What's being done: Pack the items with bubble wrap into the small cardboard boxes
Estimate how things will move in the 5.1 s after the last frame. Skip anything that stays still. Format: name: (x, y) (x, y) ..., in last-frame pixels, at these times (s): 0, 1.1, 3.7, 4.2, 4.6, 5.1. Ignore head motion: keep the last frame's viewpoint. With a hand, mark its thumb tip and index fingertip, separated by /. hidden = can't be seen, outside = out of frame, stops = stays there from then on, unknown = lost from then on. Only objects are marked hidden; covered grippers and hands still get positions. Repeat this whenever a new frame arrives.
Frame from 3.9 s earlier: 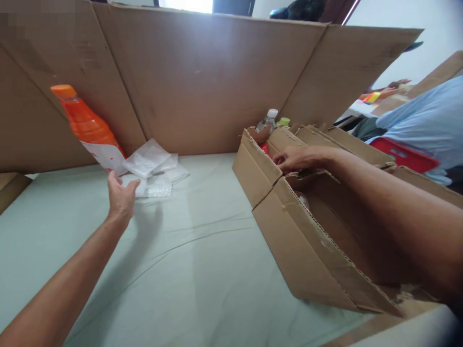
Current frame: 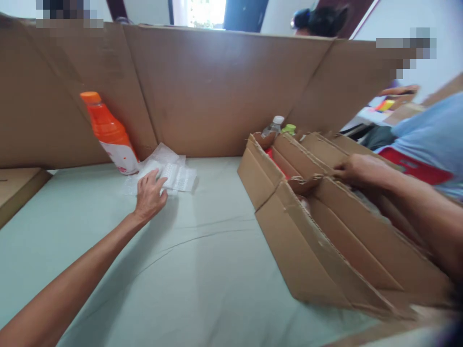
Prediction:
small bubble wrap piece: hidden hidden (229, 210) (175, 221) (133, 229) (136, 169)
long bubble wrap strip: hidden hidden hidden (428, 207) (280, 186) (160, 168)
right hand: (330, 171)/(334, 178) (362, 168)/(348, 164) outside/(450, 206) (459, 230)/(458, 235) unknown

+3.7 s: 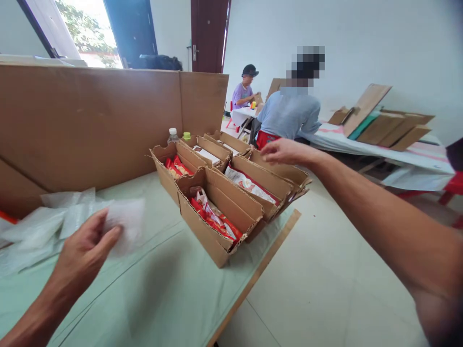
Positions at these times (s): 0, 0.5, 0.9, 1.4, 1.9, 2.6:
small bubble wrap piece: (119, 224) (54, 267) outside (3, 230) (12, 233) (7, 237)
long bubble wrap strip: hidden (256, 163) (177, 182) (43, 214) (59, 230) (55, 236)
right hand: (263, 158)/(259, 159) (270, 170)/(272, 173) unknown

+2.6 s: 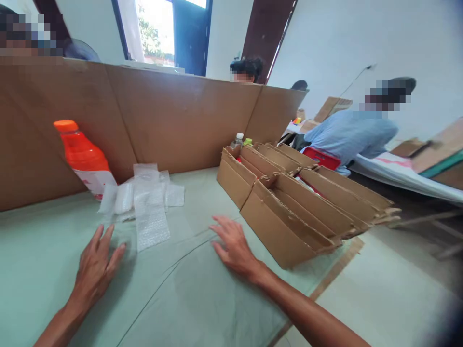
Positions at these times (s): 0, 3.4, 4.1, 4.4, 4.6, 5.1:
small cardboard box with red-and-white packets: (286, 224) (128, 293) (112, 224) (111, 233) stops
long bubble wrap strip: (150, 205) (150, 205) (150, 205) (150, 205) (201, 219) (208, 240)
left hand: (121, 242)/(114, 224) outside/(86, 324) (105, 262)/(85, 253) (106, 291)/(78, 274) outside/(125, 325) outside/(187, 329)

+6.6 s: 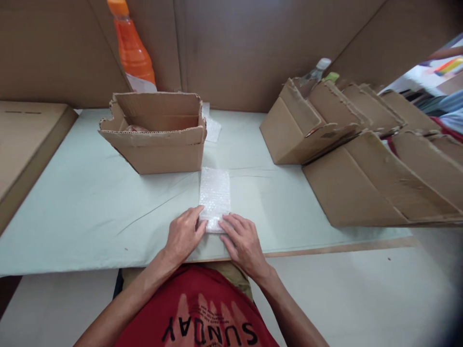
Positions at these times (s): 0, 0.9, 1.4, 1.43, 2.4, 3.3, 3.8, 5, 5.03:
small cardboard box with red-and-white packets: (158, 134) (158, 134) (158, 134) (158, 134) (156, 127) (193, 135) (142, 178) outside outside
long bubble wrap strip: (215, 200) (216, 218) (207, 221) (207, 220) (170, 118) (194, 126) (194, 126) hidden hidden
left hand: (203, 221)/(205, 209) (203, 227)/(207, 211) (200, 223)/(191, 202) (201, 223)/(192, 202) (133, 148)/(136, 120) (163, 161)/(154, 144) (137, 229)/(97, 212) unknown
right hand: (226, 235)/(218, 225) (224, 236)/(220, 223) (217, 227)/(213, 218) (217, 230)/(213, 220) (177, 116)/(179, 120) (215, 152)/(218, 148) (184, 174)/(185, 159) (50, 151)/(44, 125) (53, 150)/(47, 125)

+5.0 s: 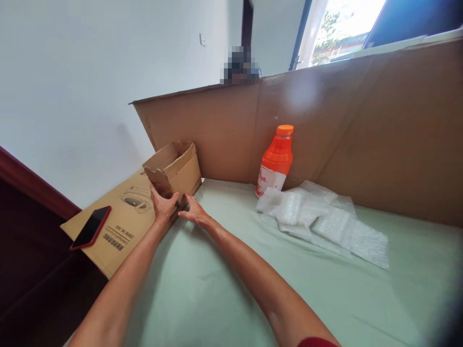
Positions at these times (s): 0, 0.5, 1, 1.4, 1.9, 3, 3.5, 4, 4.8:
small cardboard box with red-and-white packets: (174, 172) (185, 176) stops
small cardboard box with two red snack packs: outside outside outside outside outside (284, 267) (293, 268) (293, 267) (300, 269)
bubble wrap strip: (365, 242) (365, 242) (365, 242) (365, 242) (365, 242) hidden hidden hidden (392, 266)
left hand: (178, 190)/(153, 180) (192, 232)/(181, 210) (217, 287)/(216, 257) outside outside (268, 301)/(248, 277) (274, 301)/(254, 271) (268, 299)/(251, 275) (275, 304)/(256, 273)
right hand: (177, 216)/(181, 194) (193, 255)/(189, 247) outside unknown

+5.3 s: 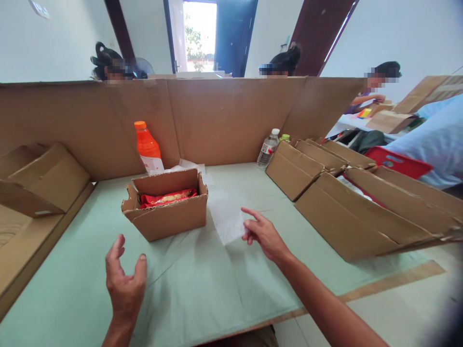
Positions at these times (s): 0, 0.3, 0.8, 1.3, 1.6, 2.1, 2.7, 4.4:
bubble wrap strip: (226, 216) (226, 245) (227, 244) (225, 241) (227, 253) (226, 264) (220, 275) (183, 203)
left hand: (146, 252)/(122, 236) (201, 297)/(215, 268) (214, 265)/(216, 246) (217, 280)/(225, 262) (215, 272)/(219, 254) (214, 279)/(217, 261) (212, 274)/(201, 252) (149, 236)/(147, 216)
right hand: (243, 221)/(240, 209) (246, 270)/(242, 265) (254, 284)/(248, 270) (238, 272)/(229, 268) (244, 278)/(235, 268) (239, 285)/(232, 272) (233, 281)/(227, 272) (200, 187)/(201, 193)

